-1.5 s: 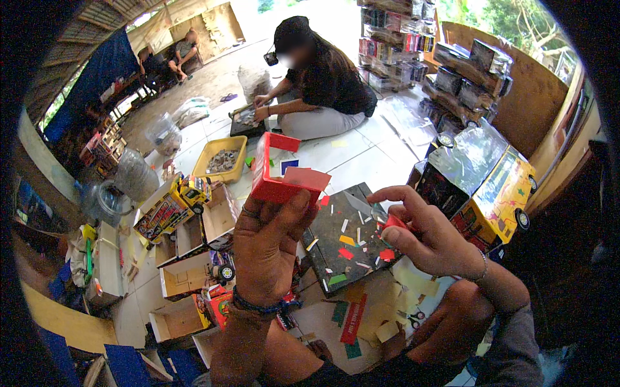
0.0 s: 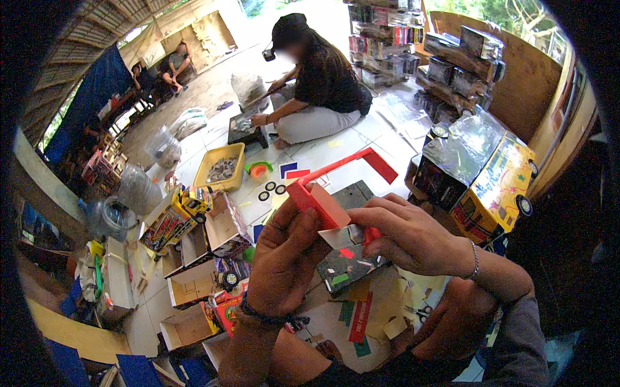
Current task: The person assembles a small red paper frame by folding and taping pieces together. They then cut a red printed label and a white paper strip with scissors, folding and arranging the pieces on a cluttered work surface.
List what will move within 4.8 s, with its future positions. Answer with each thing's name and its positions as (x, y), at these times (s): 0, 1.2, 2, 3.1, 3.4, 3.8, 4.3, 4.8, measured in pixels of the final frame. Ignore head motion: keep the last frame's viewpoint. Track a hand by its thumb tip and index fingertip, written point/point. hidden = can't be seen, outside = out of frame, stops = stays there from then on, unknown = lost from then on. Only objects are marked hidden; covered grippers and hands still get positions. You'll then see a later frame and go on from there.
red toy window frame: (331, 174) (343, 174) (348, 176) (359, 179) stops
red utility knife: (371, 235) (376, 237) (384, 241) hidden hidden hidden hidden (387, 226)
small red sticker offcut: (330, 206) (348, 213) (359, 224) (371, 228) stops
left hand: (306, 220)/(310, 188) (322, 223)/(317, 188) (331, 226)/(329, 187) (338, 227)/(332, 196) stops
right hand: (368, 254)/(342, 215) (369, 255)/(347, 214) (375, 259)/(351, 221) (375, 256)/(357, 215) (375, 254)/(359, 214) (376, 251)/(359, 210) (376, 245)/(361, 209) (377, 246)/(359, 211)

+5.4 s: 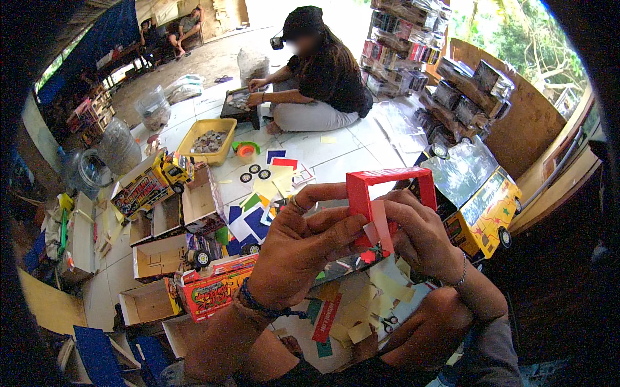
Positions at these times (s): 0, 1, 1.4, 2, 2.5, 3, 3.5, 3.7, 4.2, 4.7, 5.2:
red toy window frame: (382, 179) (383, 181) (381, 183) (385, 186) (301, 174) (272, 158) (291, 161) (297, 162) (322, 167) (345, 171) (411, 303)
red utility knife: (392, 229) (392, 224) (389, 220) (385, 214) (382, 198) (343, 260) (340, 255) (345, 254) (361, 208) (396, 187) (438, 320)
small red sticker offcut: (381, 226) (385, 228) (387, 228) (383, 224) (372, 191) (324, 263) (323, 256) stops
left hand: (352, 224)/(349, 187) (353, 225)/(350, 188) (353, 222)/(352, 187) (356, 227)/(353, 193) (296, 184)/(283, 162) (267, 171)/(255, 154) (284, 172)/(273, 155) (293, 176)/(281, 158) (304, 184)/(304, 170) (314, 196)/(316, 173) (327, 279)/(342, 248)
right hand: (377, 243)/(371, 204) (375, 239)/(372, 200) (373, 237)/(373, 197) (376, 231)/(371, 194) (375, 218)/(374, 173) (340, 267)/(330, 250) (351, 263)/(323, 260) (356, 261)/(326, 257) (355, 216)/(351, 196) (387, 188)/(374, 194) (434, 314)/(429, 315)

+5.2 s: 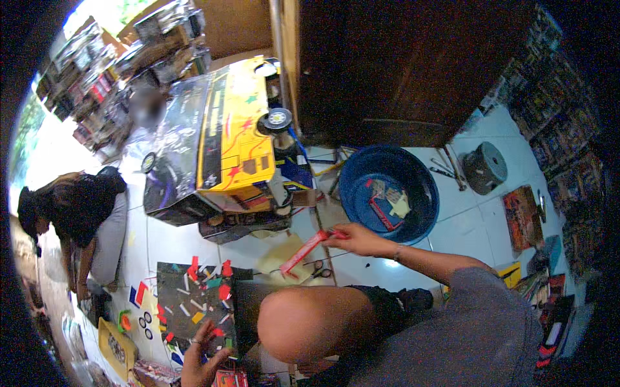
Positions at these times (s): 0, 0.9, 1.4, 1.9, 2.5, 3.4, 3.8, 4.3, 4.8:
red toy window frame: (304, 253) (374, 212) stops
red utility knife: (337, 234) (349, 277) (351, 269) (353, 261) stops
red BISMILLAH sticker: (289, 328) (289, 328) (289, 328) (289, 328) (289, 328) (287, 309) (283, 309) (281, 308) (301, 322)
left hand: (229, 353)/(207, 322) (264, 373)/(250, 357) (275, 355)/(251, 344) (271, 355)/(251, 346) (262, 357)/(241, 343) (269, 357)/(255, 350) (281, 360)/(271, 353) (304, 353)/(294, 345) (299, 309)/(279, 296)
right hand: (325, 243)/(327, 240) (358, 280)/(355, 275) (354, 271)/(348, 262) (302, 294)/(290, 290) (265, 321)/(254, 317) (287, 314)/(272, 293) (288, 310)/(267, 283) (284, 303)/(270, 284) (293, 301)/(284, 288)

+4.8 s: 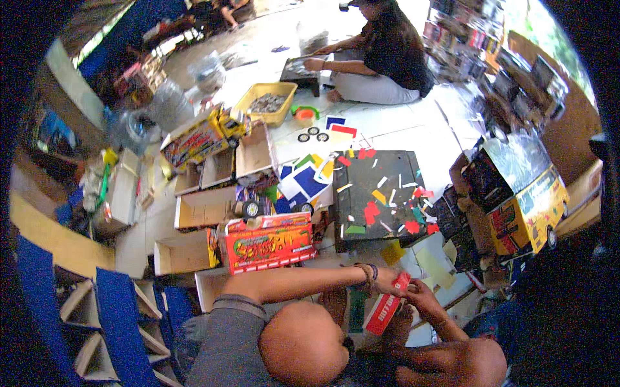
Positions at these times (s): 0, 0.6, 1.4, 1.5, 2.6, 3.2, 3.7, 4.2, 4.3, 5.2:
red BISMILLAH sticker: (387, 304) (413, 237) (391, 214) (391, 213) (396, 220) (395, 203) (399, 229) (391, 237) (390, 238) (387, 241)
green lettered sticker: (356, 312) (356, 312) (364, 315) (364, 314) (376, 269) (376, 269) hidden hidden hidden hidden
left hand: (401, 299)/(398, 276) (406, 204)/(405, 186) (374, 188)/(374, 173) (374, 187)/(374, 173) (368, 213)/(368, 201) (389, 221)/(387, 205) (395, 229)/(400, 219) (397, 234)/(399, 226) (396, 236)/(397, 230) (390, 243)/(399, 234)
right hand: (400, 290)/(403, 279) (423, 277)/(421, 271) (414, 352)/(398, 317) (413, 351)/(398, 315) (420, 229)/(420, 225) (401, 207)/(394, 214) (408, 225)/(397, 228) (410, 233)/(398, 235) (410, 235)/(399, 235) (408, 239)/(402, 241)

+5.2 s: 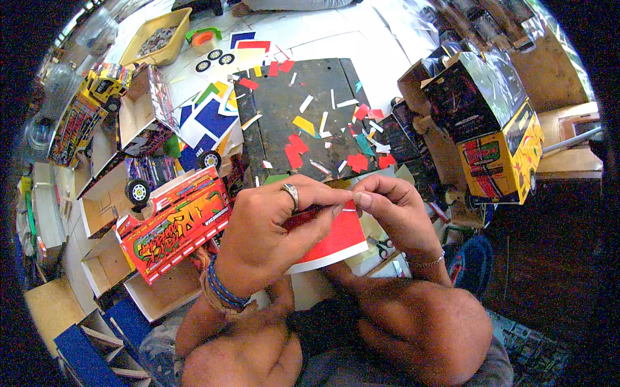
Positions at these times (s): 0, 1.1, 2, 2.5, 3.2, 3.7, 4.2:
red BISMILLAH sticker: (325, 242) (321, 242) (315, 246) (313, 248) (310, 239) (312, 234) (313, 158)
left hand: (331, 214)/(343, 199) (335, 217)/(337, 203) (337, 218)/(338, 198) (334, 214)/(334, 196) (334, 214)/(335, 192) (328, 214)/(327, 195) (327, 199)/(324, 185)
right hand: (358, 197)/(348, 198) (357, 209)/(348, 209) (358, 210)/(349, 210) (357, 211)/(351, 211) (353, 210)/(350, 207) (348, 209)/(341, 205) (347, 185)/(337, 180)

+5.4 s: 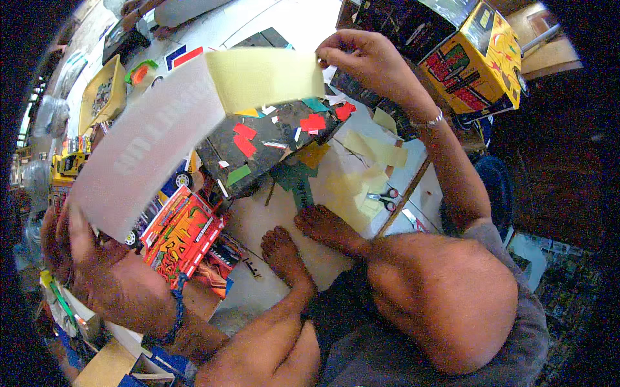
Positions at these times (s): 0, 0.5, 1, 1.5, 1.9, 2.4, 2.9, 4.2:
red BISMILLAH sticker: (147, 147) (89, 206) (305, 129) (275, 128) (257, 145) (272, 157) (275, 131) (252, 81)
pale yellow sticker backing strip: (266, 77) (280, 105) (280, 105) (280, 105) (296, 143) (297, 133) (281, 159) (242, 101)
left hand: (84, 218)/(69, 195) (75, 242)/(59, 238) (322, 216)/(336, 204) (211, 151)/(198, 139) (193, 150)/(191, 145) (211, 160)/(209, 157) (214, 158)/(211, 146) (238, 129)/(242, 112)
right hand: (323, 55)/(322, 56) (328, 63)/(333, 67) (317, 92)/(308, 129) (342, 93)/(327, 89) (331, 128)/(332, 132) (319, 154)/(328, 142) (321, 122)/(329, 114) (288, 60)/(297, 48)

